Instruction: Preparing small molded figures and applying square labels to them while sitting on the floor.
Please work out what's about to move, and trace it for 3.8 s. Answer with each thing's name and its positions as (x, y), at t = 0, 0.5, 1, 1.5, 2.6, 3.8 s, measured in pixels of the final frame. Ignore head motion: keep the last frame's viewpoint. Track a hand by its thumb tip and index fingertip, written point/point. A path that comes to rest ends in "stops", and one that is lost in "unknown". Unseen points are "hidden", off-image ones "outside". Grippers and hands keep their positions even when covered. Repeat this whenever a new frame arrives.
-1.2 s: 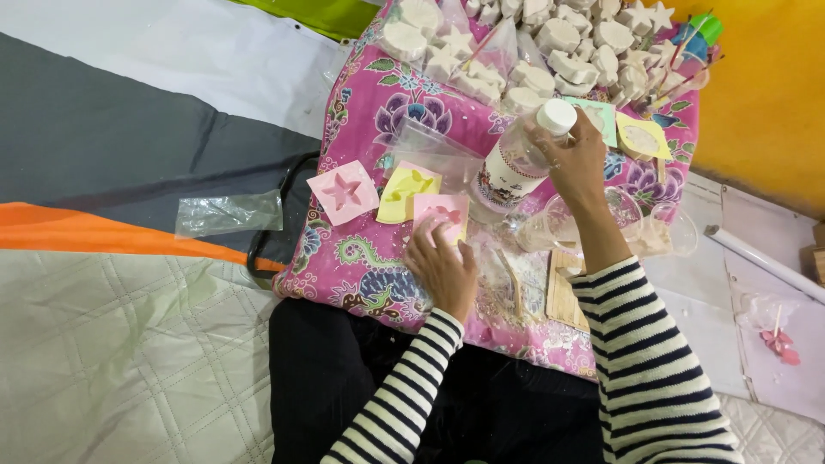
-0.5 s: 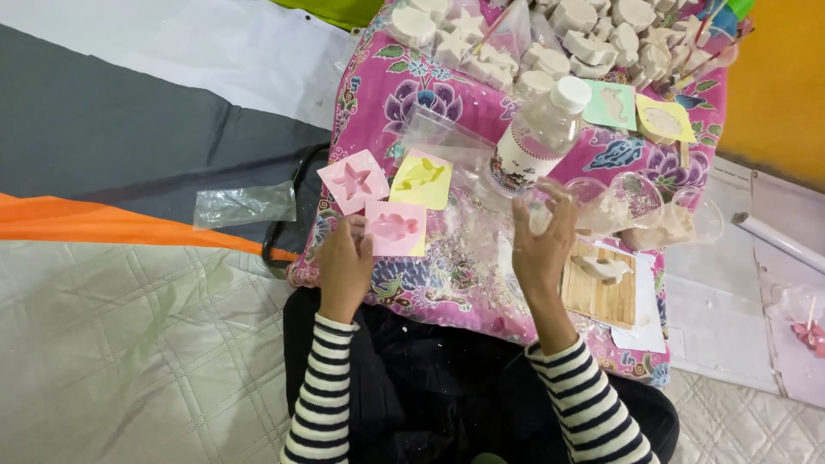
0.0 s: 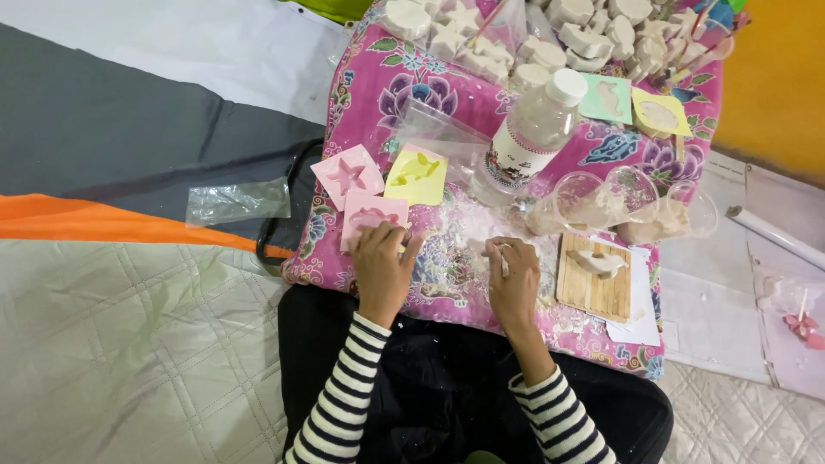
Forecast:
left hand: (428, 237)/(407, 247) (493, 264)/(489, 256) (493, 323)/(483, 288) (415, 316)/(414, 267) (505, 270)/(511, 239) (536, 291)/(539, 273)
right hand: (488, 244)/(484, 257) (523, 274)/(527, 269) (502, 341)/(544, 296) (549, 352)/(574, 310) (489, 258)/(486, 249) (608, 309)/(606, 298)

